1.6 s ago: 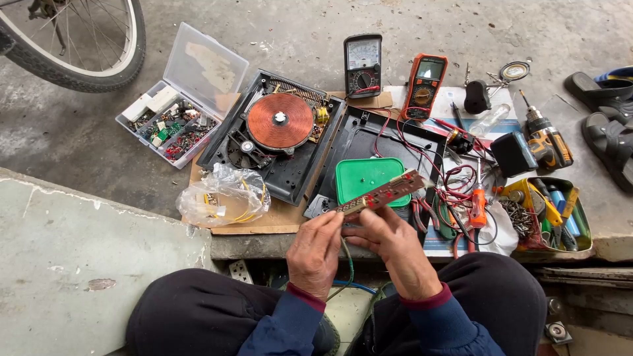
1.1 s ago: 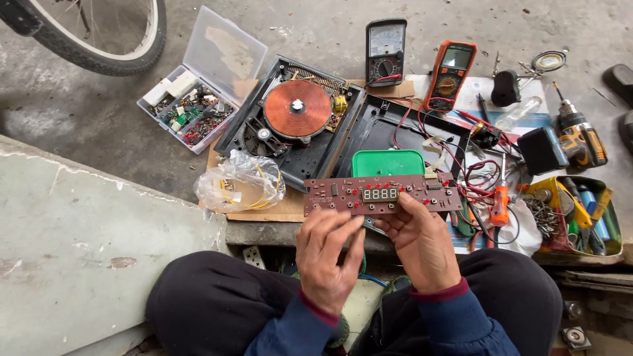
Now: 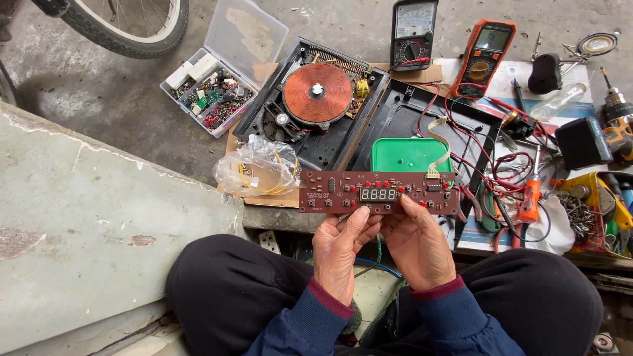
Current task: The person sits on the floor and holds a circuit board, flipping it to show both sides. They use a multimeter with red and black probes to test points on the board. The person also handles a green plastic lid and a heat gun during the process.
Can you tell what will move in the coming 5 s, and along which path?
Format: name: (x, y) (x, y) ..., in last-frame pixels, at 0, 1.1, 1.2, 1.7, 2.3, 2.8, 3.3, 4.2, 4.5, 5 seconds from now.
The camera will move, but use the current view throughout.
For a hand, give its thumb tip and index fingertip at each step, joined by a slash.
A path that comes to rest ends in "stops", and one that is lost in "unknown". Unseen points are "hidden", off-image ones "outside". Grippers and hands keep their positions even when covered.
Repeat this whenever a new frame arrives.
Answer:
red and green circuit board with digital display: (380, 194) (372, 197) (370, 197) (365, 198) (358, 194) (360, 193) (384, 191) (325, 146) (316, 152) (326, 166)
left hand: (362, 214)/(361, 202) (357, 215)/(355, 209) (355, 216)/(352, 209) (352, 215)/(350, 210) (343, 214)/(345, 207) (342, 213)/(345, 209) (362, 222)/(363, 196) (318, 165)/(315, 157) (311, 169)/(307, 162) (318, 182)/(313, 173)
right hand: (411, 200)/(396, 196) (399, 202)/(381, 196) (398, 203)/(382, 197) (394, 203)/(380, 198) (399, 199)/(383, 196) (397, 199)/(385, 199) (408, 195)/(398, 197) (398, 172)/(399, 155) (398, 172)/(399, 159) (487, 176)/(499, 162)

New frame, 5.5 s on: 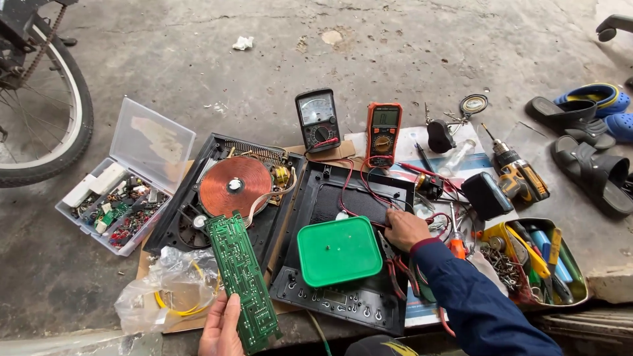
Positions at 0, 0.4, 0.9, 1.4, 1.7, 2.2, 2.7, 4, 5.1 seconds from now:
red and green circuit board with digital display: (242, 281) (243, 279) (241, 280) (239, 281) (241, 284) (239, 284) (241, 270) (301, 257) (299, 259)
red-handled pliers: (395, 263) (395, 263) (395, 263) (395, 263) (395, 263) (395, 263) (384, 256) (568, 261) (608, 264)
red and black multimeter test leads: (405, 211) (433, 202) (411, 200) (450, 176) (411, 174) (420, 173) (443, 194) stops
left hand: (232, 306)/(231, 296) (233, 306)/(231, 294) (231, 305)/(230, 293) (230, 310)/(228, 302) (233, 313)/(230, 304) (228, 306)/(226, 296) (230, 291)/(229, 280) (288, 276)/(285, 264) (289, 274)/(285, 264)
right hand: (388, 228)/(392, 225) (438, 201)/(447, 197) (407, 205)/(412, 205) (458, 173)/(458, 177) (408, 181)/(405, 168) (422, 169)/(429, 173) (379, 264)/(394, 246) (579, 271)/(586, 252) (329, 253)/(330, 245)

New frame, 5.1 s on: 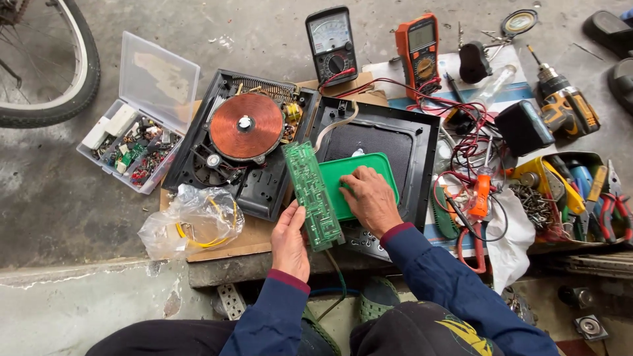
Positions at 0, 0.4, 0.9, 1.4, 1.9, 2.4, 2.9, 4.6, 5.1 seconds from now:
red and green circuit board with digital display: (313, 196) (329, 194) (344, 191) (337, 170) (334, 167) (336, 167) (334, 167) (339, 184) (338, 188)
metal spray gun with blue hose: (530, 319) (530, 319) (530, 319) (530, 319) (524, 294) (518, 292) (536, 306) hidden hidden
left hand: (302, 210)/(299, 200) (318, 209)/(314, 199) (333, 205)/(330, 202) (326, 178)/(321, 181) (322, 184)/(317, 178) (325, 186)/(316, 175) (319, 188)/(314, 176) (327, 201)/(323, 196) (326, 204)/(323, 197)
right hand: (343, 190)/(343, 181) (366, 188)/(365, 184) (434, 286)/(432, 301) (576, 351)/(580, 334) (515, 313)/(529, 307) (510, 317)/(524, 304) (527, 337)/(544, 326) unknown

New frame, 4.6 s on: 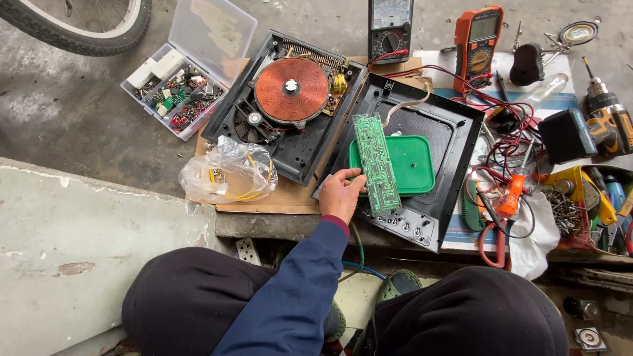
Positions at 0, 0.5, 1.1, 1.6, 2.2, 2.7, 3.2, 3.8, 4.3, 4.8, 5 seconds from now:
red and green circuit board with digital display: (377, 164) (375, 168) (376, 166) (375, 161) (399, 141) (405, 161) (391, 178) (375, 193) (383, 184) stops
left hand: (363, 179)/(359, 174) (361, 182)/(358, 175) (356, 180)/(360, 173) (359, 177)/(363, 168) (391, 169)/(392, 155) (409, 191)/(406, 167) (373, 174)/(378, 167) (369, 176)/(375, 175) (351, 201)/(352, 216) (363, 206)/(362, 197) (361, 205)/(360, 197)

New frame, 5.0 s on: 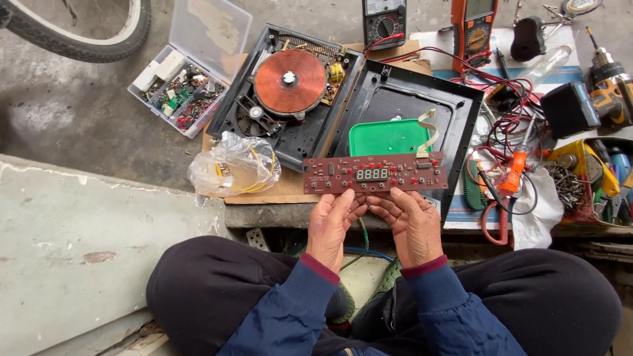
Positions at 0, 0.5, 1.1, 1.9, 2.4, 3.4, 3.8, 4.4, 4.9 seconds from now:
red and green circuit board with digital display: (375, 173) (355, 173) (355, 174) (356, 175) (356, 176) (362, 178) (362, 177) (365, 176) (370, 179)
left hand: (351, 193)/(351, 185) (333, 190)/(335, 182) (332, 191)/(330, 179) (333, 190)/(330, 177) (332, 192)/(329, 178) (338, 194)/(338, 183) (338, 193)/(339, 183) (341, 193)/(342, 185) (347, 195)/(348, 189)
right hand: (398, 193)/(396, 189) (421, 184)/(419, 177) (421, 180)/(419, 178) (421, 181)/(419, 179) (419, 181)/(419, 180) (388, 190)/(389, 188) (389, 190)/(390, 187) (383, 194)/(386, 188) (379, 194)/(382, 194)

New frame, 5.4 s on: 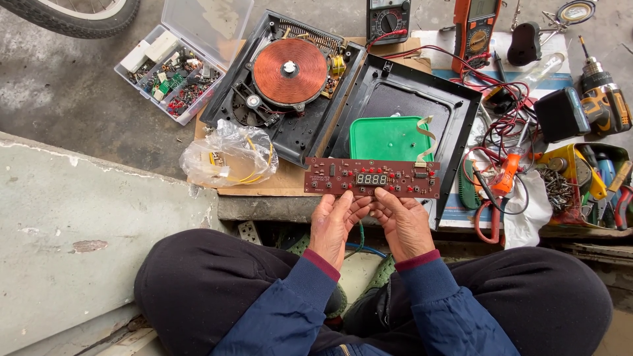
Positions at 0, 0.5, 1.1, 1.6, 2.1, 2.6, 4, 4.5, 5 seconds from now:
red and green circuit board with digital display: (372, 178) (367, 178) (360, 179) stops
right hand: (382, 193)/(383, 195) (382, 189)/(380, 195) (377, 193)/(374, 197) (377, 193)/(373, 197) (374, 193)/(369, 199) stops

